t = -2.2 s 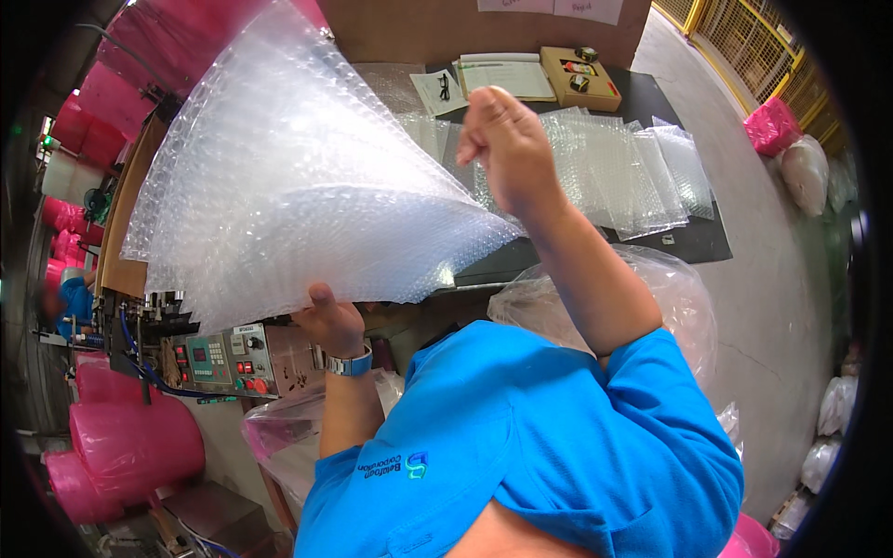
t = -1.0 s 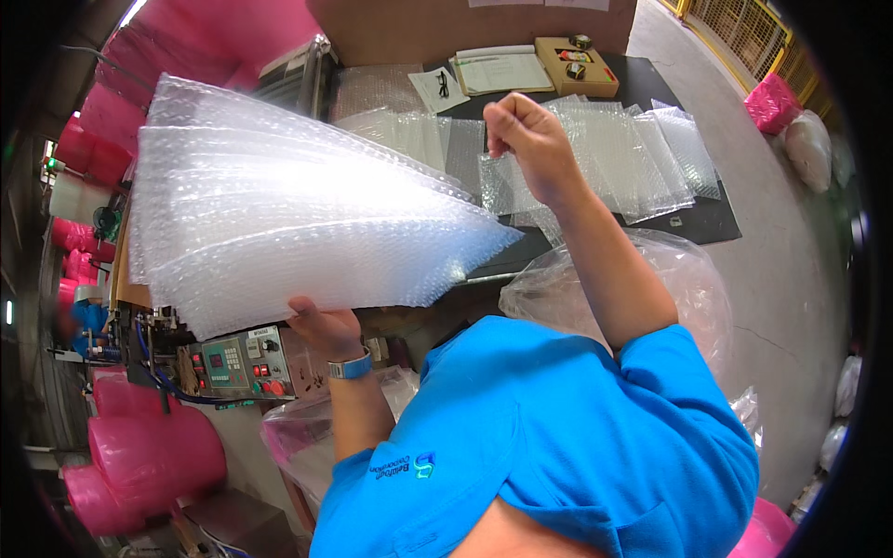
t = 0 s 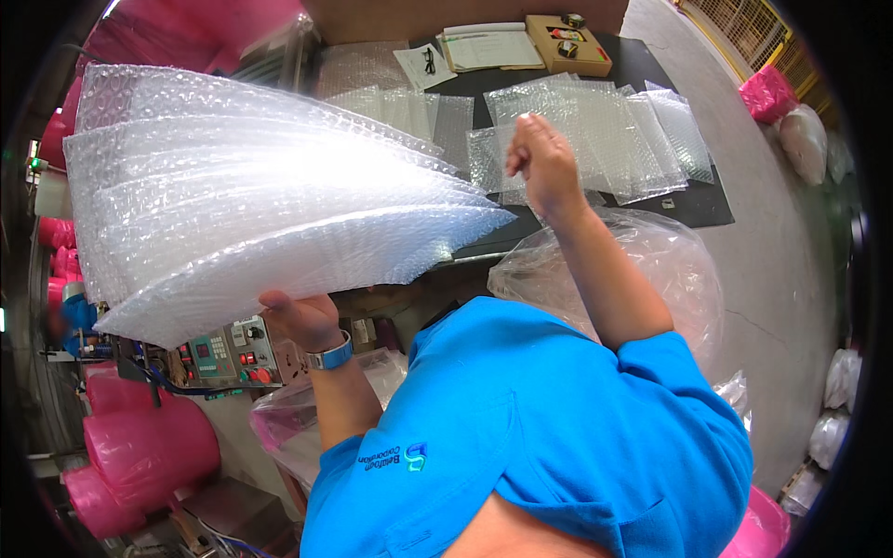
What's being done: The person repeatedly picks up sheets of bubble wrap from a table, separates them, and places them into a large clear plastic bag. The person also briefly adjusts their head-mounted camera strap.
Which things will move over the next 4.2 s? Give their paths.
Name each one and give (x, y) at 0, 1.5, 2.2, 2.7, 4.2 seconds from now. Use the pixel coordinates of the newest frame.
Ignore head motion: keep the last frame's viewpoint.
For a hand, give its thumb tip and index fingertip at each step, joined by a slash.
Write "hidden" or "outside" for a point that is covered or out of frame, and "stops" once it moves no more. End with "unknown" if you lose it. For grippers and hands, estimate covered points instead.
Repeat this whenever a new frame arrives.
stack of clear bubble wrap sheets: (272, 202) (401, 171) (490, 213) (522, 192) (664, 288)
large clear plastic bag: (642, 279) (642, 279) (642, 279) (642, 279) (619, 350)
left hand: (264, 302)/(254, 252) (404, 182)/(450, 179) (426, 196)/(473, 196) (476, 201)/(451, 166) (571, 367)/(579, 367)
right hand: (513, 122)/(512, 141) (546, 158)/(522, 155) (541, 145)/(565, 160) (592, 209)/(592, 167) (684, 323)/(698, 297)

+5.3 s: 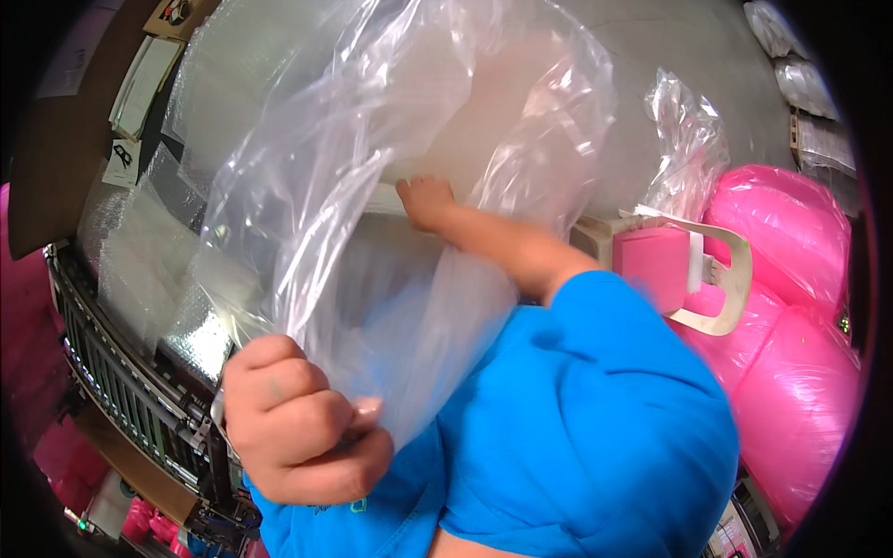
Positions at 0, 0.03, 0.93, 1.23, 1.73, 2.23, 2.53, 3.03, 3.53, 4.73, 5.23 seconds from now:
stack of clear bubble wrap sheets: (147, 262) (147, 262) (147, 262) (147, 262) (162, 263) (120, 238) (186, 222) (186, 228) (200, 181) (202, 291) (243, 335)
large clear plastic bag: (419, 195) (418, 176) (371, 183) (316, 156) stops
left hand: (364, 427)/(371, 437) (365, 422)/(370, 436) (326, 315)/(310, 291) (151, 296)/(144, 288) (132, 298)/(125, 309) (126, 283)/(131, 265) (150, 255)/(168, 250) (155, 251)/(176, 229) (191, 204)/(194, 187) (66, 284)/(71, 266) (65, 311)/(77, 290)
right hand: (413, 215)/(406, 184) (410, 221)/(404, 188) (340, 179)/(343, 180) (161, 175)/(176, 178) (154, 192)/(168, 188) (83, 260)/(101, 225) (152, 210)/(175, 182) (145, 211)/(181, 174) (199, 194)/(174, 136) (347, 266)/(126, 241) (437, 327)/(172, 217)

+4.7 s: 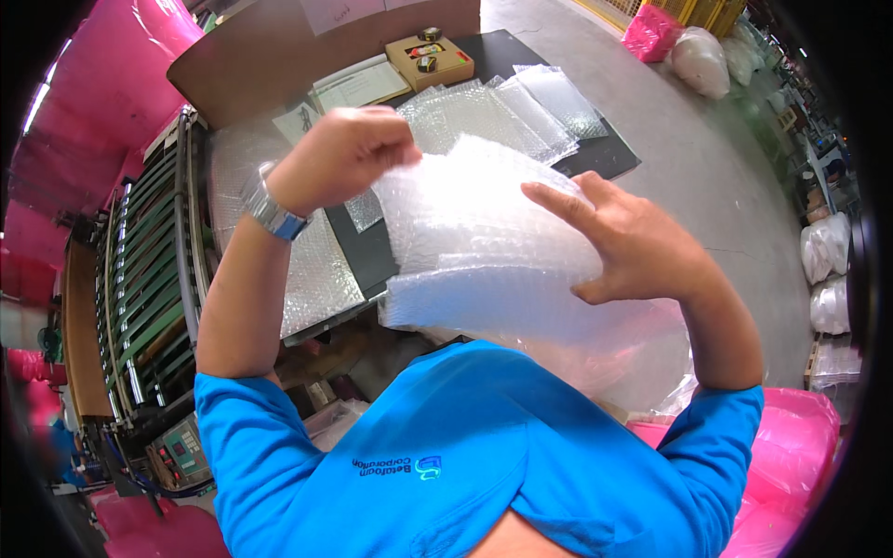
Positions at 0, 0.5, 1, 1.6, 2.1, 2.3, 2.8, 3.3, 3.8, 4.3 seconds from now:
stack of clear bubble wrap sheets: (502, 244) (520, 285) (503, 282) (512, 302) (615, 170) (598, 168) (523, 213) (421, 202) (420, 213) (452, 217)
left hand: (402, 137)/(399, 135) (418, 147)/(413, 151) (359, 120)/(353, 129) (439, 152)/(428, 156) (332, 171)/(342, 191) (363, 200)/(378, 210) (420, 184)/(453, 166) (371, 233)/(408, 211) (361, 252)/(400, 228) (384, 257)/(424, 230)
right hand: (596, 282)/(536, 184) (626, 320)/(574, 203) (607, 301)/(553, 188) (609, 317)/(544, 212) (685, 187)/(656, 153) (670, 183)/(626, 154) (598, 197)/(580, 155) (609, 156)/(558, 127) (514, 176)/(510, 175) (478, 59)/(473, 59)

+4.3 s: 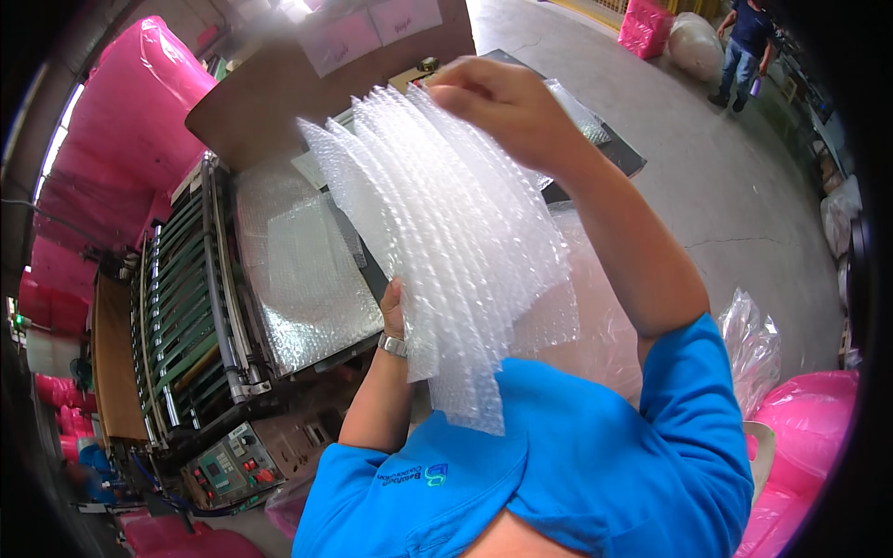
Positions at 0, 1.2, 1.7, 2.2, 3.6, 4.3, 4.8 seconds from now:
stack of clear bubble wrap sheets: (446, 237) (476, 252) (470, 256) (409, 263) (370, 239) (365, 229) (347, 231)
left hand: (395, 280)/(432, 253) (426, 291)/(464, 274) (426, 292)/(465, 267) (399, 292)/(435, 262) (339, 283)/(371, 253) (342, 278)/(369, 256) (318, 286)/(344, 252)
right hand: (437, 94)/(440, 93) (456, 30)/(464, 44) (470, 47)/(477, 70) (516, 59)/(515, 83) (373, 163)/(390, 167) (467, 193)/(473, 200) (580, 199)/(573, 219)

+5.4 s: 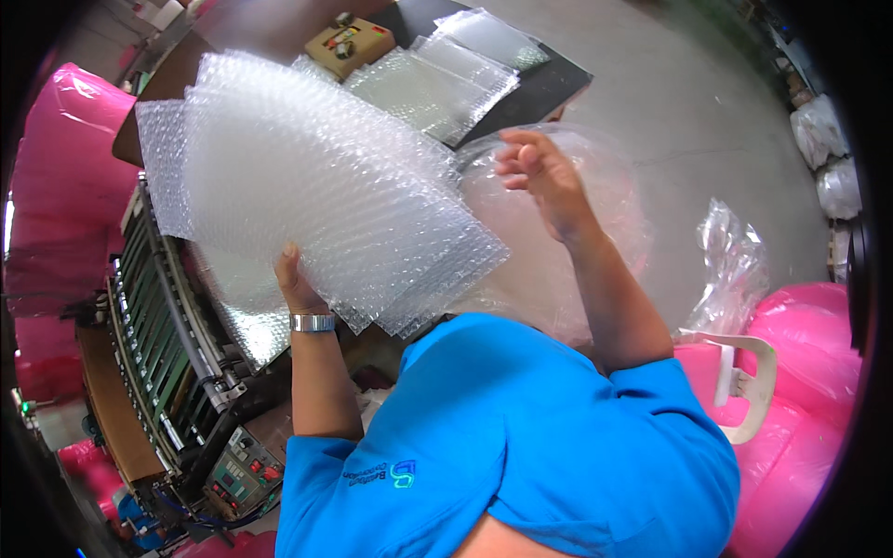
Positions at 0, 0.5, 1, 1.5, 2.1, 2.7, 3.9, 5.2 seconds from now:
stack of clear bubble wrap sheets: (328, 195) (405, 151) (517, 194) (552, 278) (542, 234) hidden hidden hidden
large clear plastic bag: (551, 244) (551, 244) (560, 284) (533, 247) (566, 229) (500, 229) hidden hidden
left hand: (293, 245)/(304, 232) (343, 162)/(329, 143) (465, 227)/(447, 165) (505, 306)/(545, 272) (512, 234)/(506, 195) (336, 349)/(329, 336) (291, 469)/(286, 465) (429, 414)/(432, 417)
right hand: (515, 153)/(498, 143) (570, 124)/(561, 117) (648, 247)/(654, 252) (633, 312)/(644, 328) (671, 287)/(661, 262) (510, 244)/(502, 219) (324, 329)/(319, 329) unknown

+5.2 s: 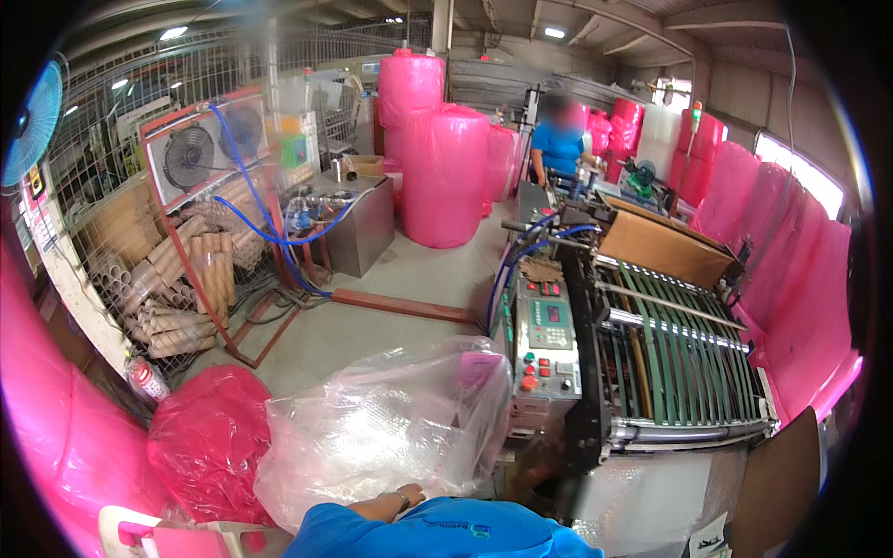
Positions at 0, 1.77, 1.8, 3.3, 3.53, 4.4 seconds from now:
stack of clear bubble wrap sheets: (649, 502) (649, 502) (649, 502) (652, 509) (659, 535) outside
left hand: (425, 498)/(420, 491) (566, 511)/(570, 504) (580, 511)/(585, 503) (645, 508)/(660, 478) (638, 532)/(655, 511) outside

